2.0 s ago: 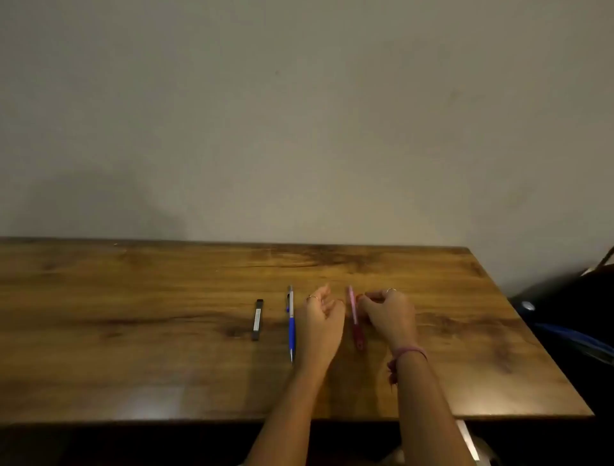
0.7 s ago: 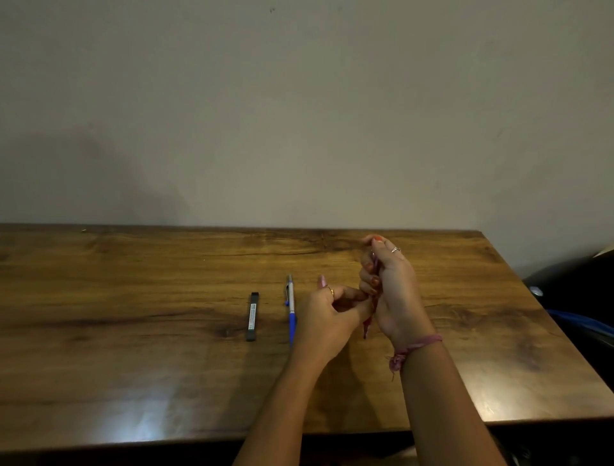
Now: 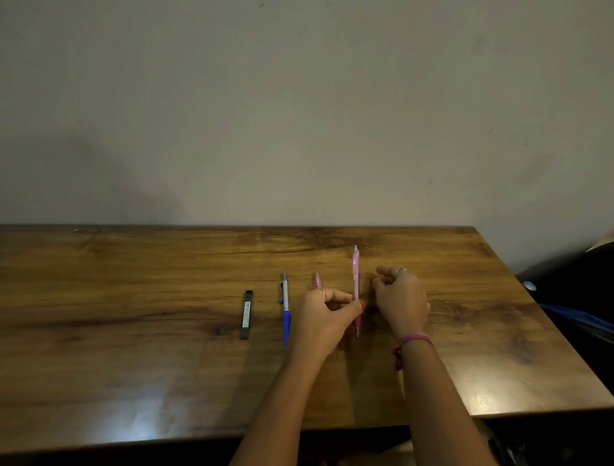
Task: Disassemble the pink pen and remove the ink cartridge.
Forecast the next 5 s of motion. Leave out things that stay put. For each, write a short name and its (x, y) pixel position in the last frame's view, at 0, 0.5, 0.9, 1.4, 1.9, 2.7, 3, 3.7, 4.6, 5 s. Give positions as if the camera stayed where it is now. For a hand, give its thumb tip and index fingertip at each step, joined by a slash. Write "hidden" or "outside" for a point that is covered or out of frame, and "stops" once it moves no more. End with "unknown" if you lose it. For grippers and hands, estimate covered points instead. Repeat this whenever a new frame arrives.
pink mechanical pencil: (357, 291) (352, 296) (353, 306) (356, 306) (355, 306) (357, 302) (360, 297) (364, 312) (345, 317) (345, 317)
tiny eraser plug with metal sleeve: (356, 247) (352, 250) hidden hidden hidden (382, 297) stops
dark lead refill case with white label: (247, 314) (247, 314) (247, 314) (247, 314) (247, 314) (247, 314) (247, 314) hidden (266, 284) (264, 287)
small black lead case cap: (248, 294) (248, 294) (248, 294) (248, 294) (248, 294) (248, 294) (248, 294) hidden (274, 270) (274, 272)
left hand: (361, 301)/(359, 296) (359, 304)/(354, 300) (361, 312)/(357, 304) (362, 314)/(359, 307) (362, 315)/(358, 306) (364, 310)/(358, 304) (367, 303)/(359, 301) (284, 268)/(282, 271) (274, 281)/(270, 260) (274, 284)/(270, 261)
right hand: (378, 276)/(378, 267) (373, 276)/(375, 266) (361, 256)/(353, 258) (372, 255)/(359, 253) (393, 248)/(386, 245) (382, 263)/(383, 269) (345, 290)/(350, 290) (353, 301)/(359, 305) (282, 264)/(280, 264) (278, 263)/(274, 267)

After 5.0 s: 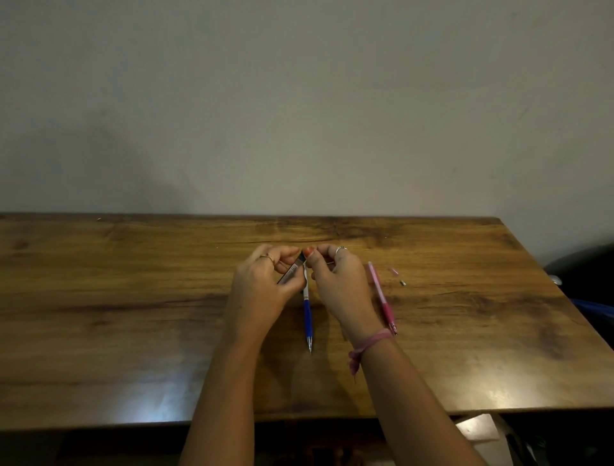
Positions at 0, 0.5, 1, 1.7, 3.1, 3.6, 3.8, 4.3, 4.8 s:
dark lead refill case with white label: (291, 271) (258, 260) (264, 257) (278, 258) hidden hidden hidden hidden hidden
small black lead case cap: (302, 257) (285, 285) (269, 310) stops
left hand: (301, 268)/(298, 247) (266, 252)/(260, 234) (277, 251)/(269, 222) (291, 262)/(289, 226) (306, 236)/(309, 235) (308, 232)/(312, 229) (309, 233)/(314, 231) (303, 237)/(310, 234) (299, 237)/(305, 236)
right hand: (305, 249)/(302, 252) (282, 278)/(280, 272) (291, 259)/(281, 258) (302, 259)/(289, 254) (317, 227)/(310, 212) (323, 229)/(313, 222) stops

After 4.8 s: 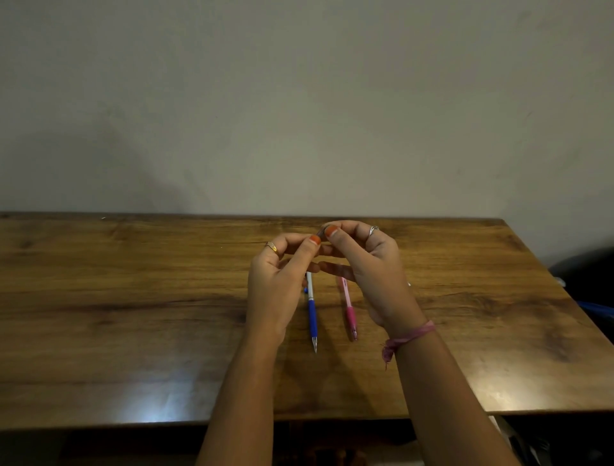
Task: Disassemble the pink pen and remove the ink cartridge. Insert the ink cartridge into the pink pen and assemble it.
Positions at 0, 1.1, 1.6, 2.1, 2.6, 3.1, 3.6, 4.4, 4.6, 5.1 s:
pink mechanical pencil: (391, 290) (391, 290) (391, 290) (391, 290) (405, 298) (413, 279) (433, 251) (420, 252) (419, 252) (406, 255)
dark lead refill case with white label: hidden (271, 254) (267, 271) (269, 282) (272, 293) stops
thin pencil lead: (322, 232) (354, 216) (369, 219) (388, 213) (417, 215) (430, 211) (438, 192) (431, 198) (429, 200) hidden
left hand: (312, 238)/(318, 238) (279, 239)/(280, 234) (271, 265)/(264, 274) (288, 257)/(262, 247) (418, 311)/(404, 291) (400, 285)/(390, 269) (410, 268)/(408, 248) (403, 267)/(402, 250) (403, 267)/(400, 249) (396, 269)/(393, 254)
right hand: (332, 231)/(323, 228) (367, 213)/(358, 209) (380, 216)/(372, 213) (400, 210)/(394, 207) (430, 211)/(426, 208) (442, 206)/(442, 203) (465, 176)/(464, 172) (455, 178)/(455, 170) (450, 182)/(446, 177) (435, 198)/(426, 193)

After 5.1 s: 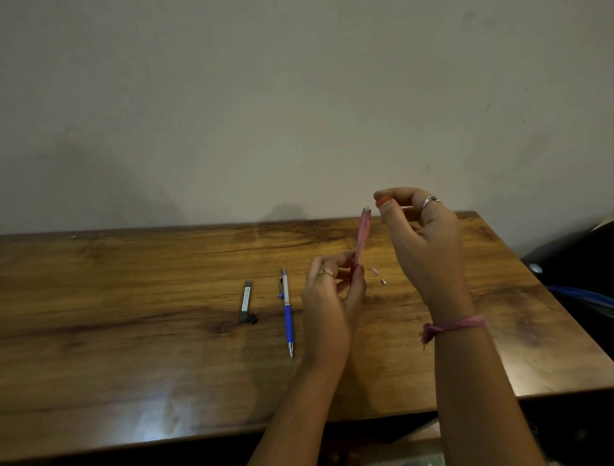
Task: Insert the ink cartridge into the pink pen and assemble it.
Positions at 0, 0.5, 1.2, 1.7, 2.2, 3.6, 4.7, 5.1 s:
pink mechanical pencil: (359, 254) (348, 254) (355, 287) (354, 296) stops
dark lead refill case with white label: (246, 301) (246, 301) (246, 301) (246, 301) (246, 301) (257, 275) (256, 272) (253, 271)
small black lead case cap: (252, 319) (252, 319) (252, 319) (252, 319) hidden (279, 261) (268, 256) (261, 256)
left hand: (361, 268)/(357, 253) (352, 266)/(344, 251) (256, 251)/(252, 235) (226, 250)/(219, 235) (220, 256)/(215, 242) (267, 269)/(260, 244) (267, 269)/(262, 243) (261, 264)/(253, 243)
right hand: (388, 197)/(379, 193) (340, 251)/(346, 246) (348, 278)/(352, 283) (347, 286)/(354, 290) (245, 305)/(257, 294) (282, 260)/(279, 250) (284, 268)/(270, 248) (282, 271)/(273, 237)

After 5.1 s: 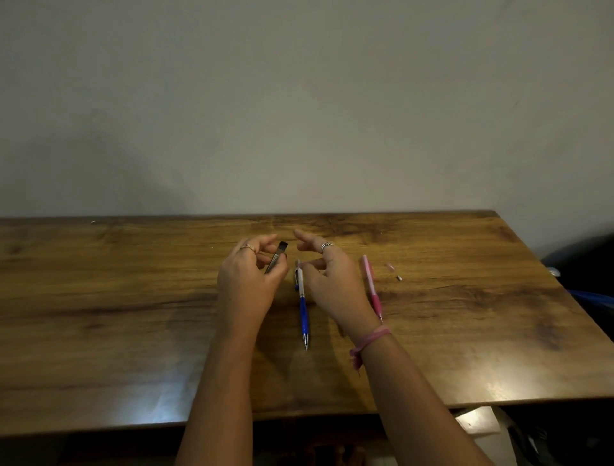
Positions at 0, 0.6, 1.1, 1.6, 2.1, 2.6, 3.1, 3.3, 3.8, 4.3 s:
pink mechanical pencil: (372, 289) (376, 291) (366, 264) (358, 255) (361, 256) (359, 255) (359, 254) (359, 255) stops
tiny eraser plug with metal sleeve: (399, 278) hidden hidden hidden (376, 228) (377, 211) (379, 214) (381, 217) (382, 220) (381, 223)
dark lead refill case with white label: (274, 260) (268, 278) (269, 295) stops
small black lead case cap: (282, 246) (277, 263) (273, 277) stops
left hand: (282, 254)/(274, 232) (278, 267)/(260, 255) (369, 275)/(364, 262) (366, 268)/(358, 258) (370, 269)/(362, 258) (366, 267)/(358, 253) (363, 267)/(356, 254) (362, 268)/(357, 256) (360, 268)/(357, 256) (356, 267)/(356, 254)
right hand: (302, 262)/(294, 227) (367, 273)/(371, 277) (366, 253)/(364, 250) (396, 271)/(397, 275) (383, 227)/(377, 225) (387, 210)/(376, 208) (387, 212)/(378, 212) (388, 214)/(380, 214) (388, 216)/(379, 214) (389, 219)/(381, 217)

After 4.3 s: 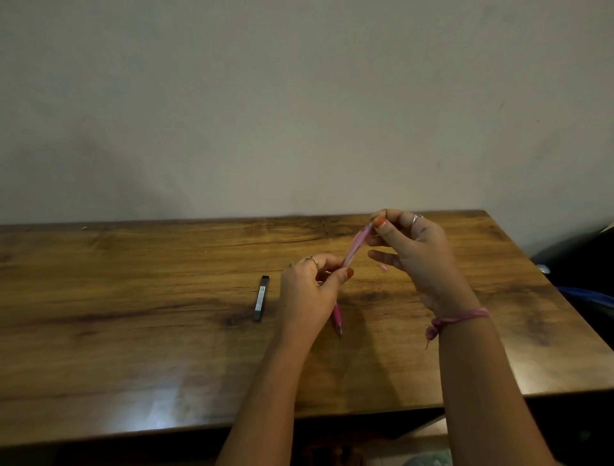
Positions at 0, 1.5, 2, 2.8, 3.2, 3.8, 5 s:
pink mechanical pencil: (348, 260) (358, 261) (360, 260) (367, 258) (404, 234) (418, 243) (416, 241)
small pink pencil cap: (384, 268) (377, 211) (378, 218) (381, 213) (435, 193) (455, 210) (455, 208)
left hand: (348, 268)/(348, 255) (366, 272)/(360, 264) (364, 272)/(363, 264) (367, 268)/(366, 254) (320, 249)/(323, 249) (226, 236)/(234, 236) (229, 236)/(237, 238)
right hand: (379, 221)/(371, 218) (384, 213)/(374, 207) (384, 219)/(374, 216) (359, 237)/(341, 241) (412, 203)/(392, 220) (459, 199)/(434, 250) (460, 195)/(437, 245)

